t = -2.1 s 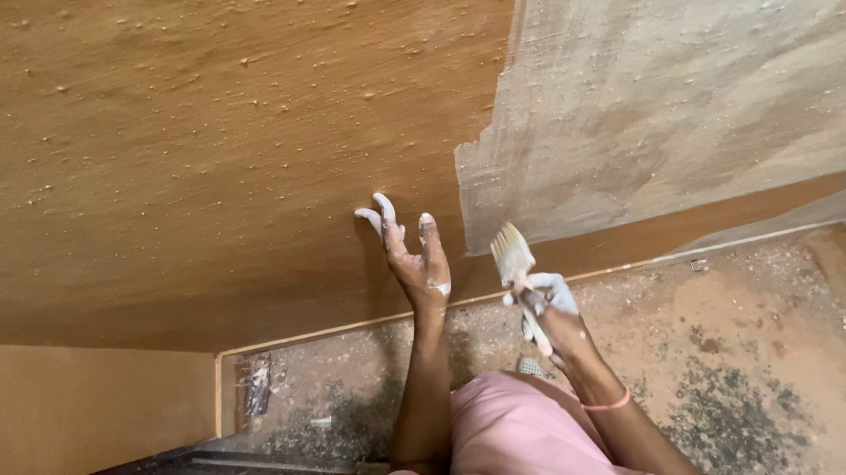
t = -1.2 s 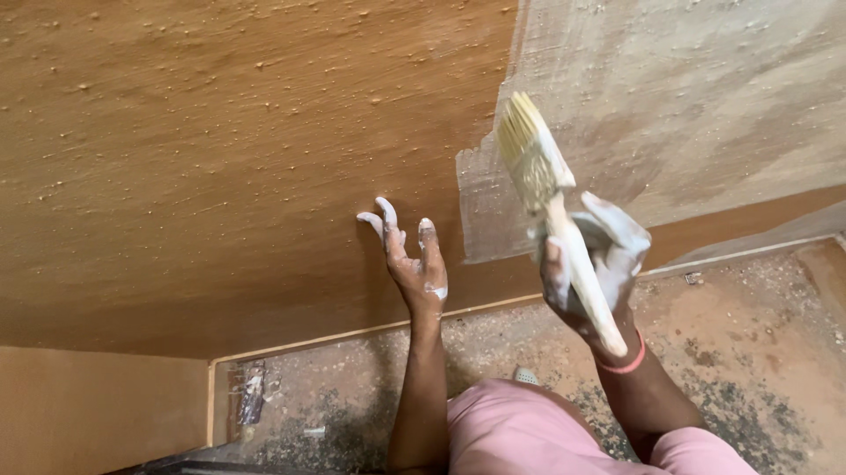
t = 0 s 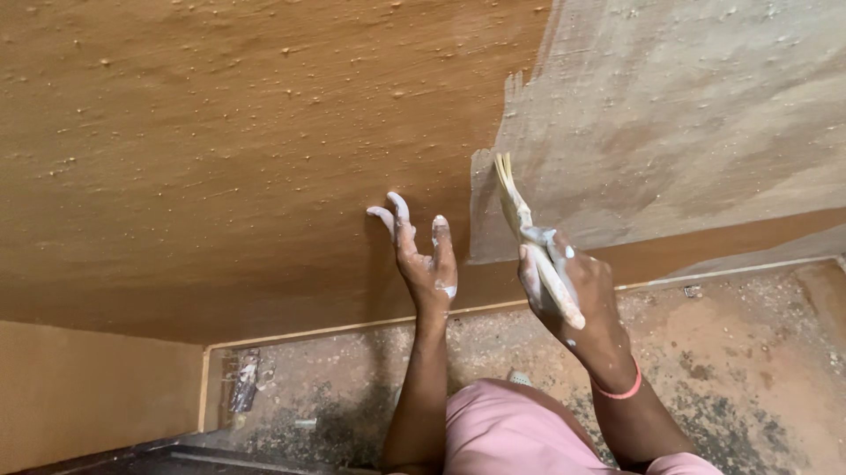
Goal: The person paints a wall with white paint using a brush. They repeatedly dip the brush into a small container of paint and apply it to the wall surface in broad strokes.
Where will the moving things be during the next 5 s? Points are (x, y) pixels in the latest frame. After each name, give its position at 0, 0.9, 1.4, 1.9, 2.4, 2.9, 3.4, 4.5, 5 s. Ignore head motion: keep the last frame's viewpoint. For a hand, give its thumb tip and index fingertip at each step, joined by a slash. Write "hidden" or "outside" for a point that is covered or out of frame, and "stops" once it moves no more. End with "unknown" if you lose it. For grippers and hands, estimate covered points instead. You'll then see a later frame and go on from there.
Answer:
wide paintbrush with pale handle: (526, 231) (534, 201) (529, 225) (510, 231) (521, 256) (544, 204) (505, 298) (500, 279) (523, 231)
right hand: (531, 259)/(530, 231) (531, 236)/(536, 208) (528, 252)/(529, 233) (511, 254)/(512, 232) (529, 274)/(508, 258) (515, 239)/(521, 224) (501, 312)/(496, 300) (495, 298)/(489, 290) (509, 262)/(532, 253)

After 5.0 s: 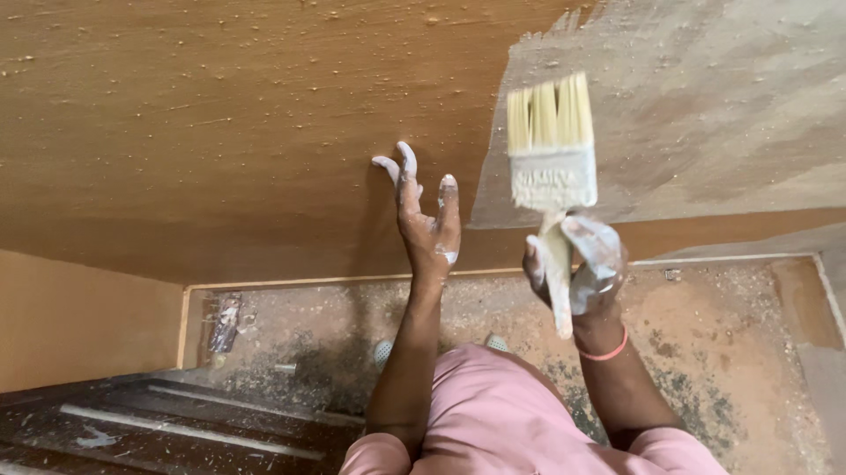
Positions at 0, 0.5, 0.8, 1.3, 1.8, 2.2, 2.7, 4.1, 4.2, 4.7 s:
wide paintbrush with pale handle: (554, 205) (539, 166) (522, 179) (503, 205) (495, 223) (493, 252) (502, 217) (497, 253) (504, 250) (492, 234)
right hand: (531, 235)/(563, 229) (516, 204)/(539, 175) (507, 213)/(525, 192) (498, 241)/(507, 215) (492, 254)/(496, 235) (492, 275)/(498, 261) (497, 249)/(502, 221) (491, 279)/(495, 265) (496, 274)/(502, 264) (486, 257)/(491, 239)

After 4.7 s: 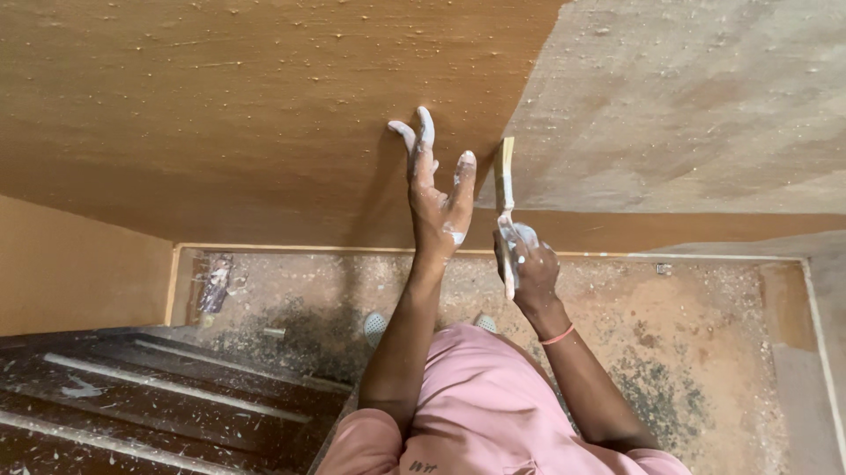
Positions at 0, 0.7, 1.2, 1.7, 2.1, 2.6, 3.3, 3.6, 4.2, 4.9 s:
wide paintbrush with pale handle: (506, 215) (495, 227) (484, 247) (485, 240) (487, 236) (496, 228) (512, 215) (487, 238) (497, 232) (537, 231)
left hand: (471, 154)/(419, 109) (472, 154)/(421, 108) (472, 152)/(420, 106) (474, 152)/(422, 105) (476, 155)/(424, 107) (476, 157)/(425, 109) (472, 156)/(422, 109) (469, 157)/(422, 107) (467, 159)/(416, 111) (492, 153)/(441, 106)
right hand: (498, 238)/(505, 219) (491, 251)/(494, 237) (480, 264)/(484, 257) (481, 252)/(484, 237) (482, 249)/(485, 238) (487, 241)/(494, 231) (500, 233)/(505, 223) (483, 259)/(483, 241) (492, 245)/(492, 234) (525, 245)/(543, 240)

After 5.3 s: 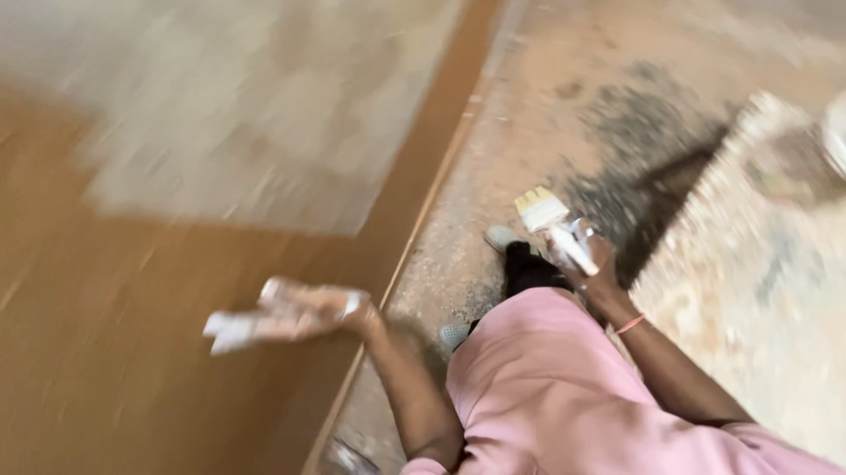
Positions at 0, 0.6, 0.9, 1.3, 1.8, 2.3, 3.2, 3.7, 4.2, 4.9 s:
wide paintbrush with pale handle: (555, 227) outside outside (809, 310) (811, 299) (784, 315) (708, 224) (571, 173) (552, 236) outside
left hand: (269, 278)/(220, 334) (665, 297)/(658, 239) (664, 331)/(663, 279) (640, 313)/(648, 265) (644, 306)/(649, 261) (649, 319)/(659, 271) (573, 310)/(544, 266) (546, 322)/(498, 298) (353, 315)/(334, 299) unknown
right hand: (556, 251)/(563, 239) outside outside (794, 299)/(822, 318) (804, 294)/(825, 312) (773, 311)/(787, 320) (748, 228)/(726, 226) (603, 158)/(592, 166) (593, 208)/(571, 186) outside

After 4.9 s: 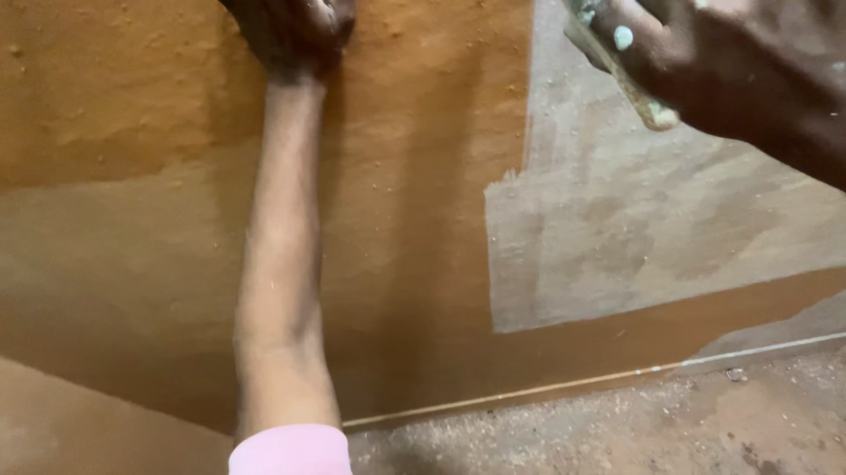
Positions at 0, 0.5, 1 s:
wide paintbrush with pale handle: (608, 59) (555, 49) (557, 42)
right hand: (643, 64)/(632, 34) (612, 93)/(591, 64) (586, 42)/(560, 11)

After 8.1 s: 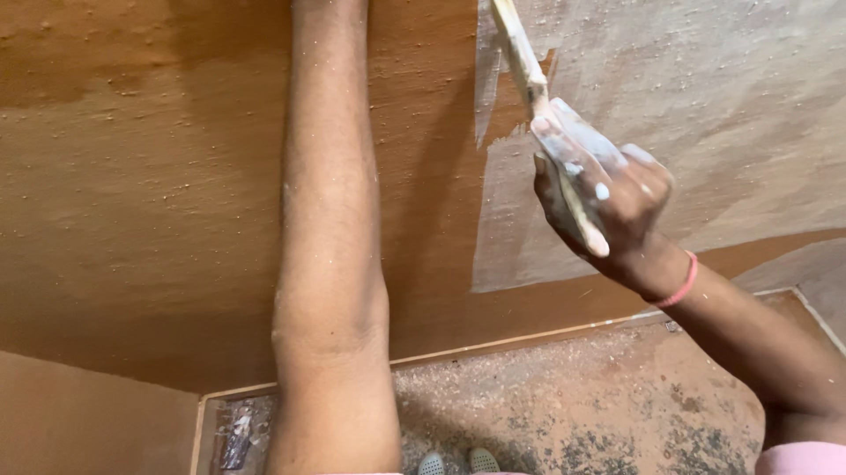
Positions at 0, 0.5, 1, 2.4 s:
wide paintbrush with pale handle: (542, 112) (499, 241) (563, 198) (558, 257)
right hand: (542, 167)/(547, 151) (503, 269)/(500, 249) (560, 227)/(568, 225) (558, 251)/(558, 246)

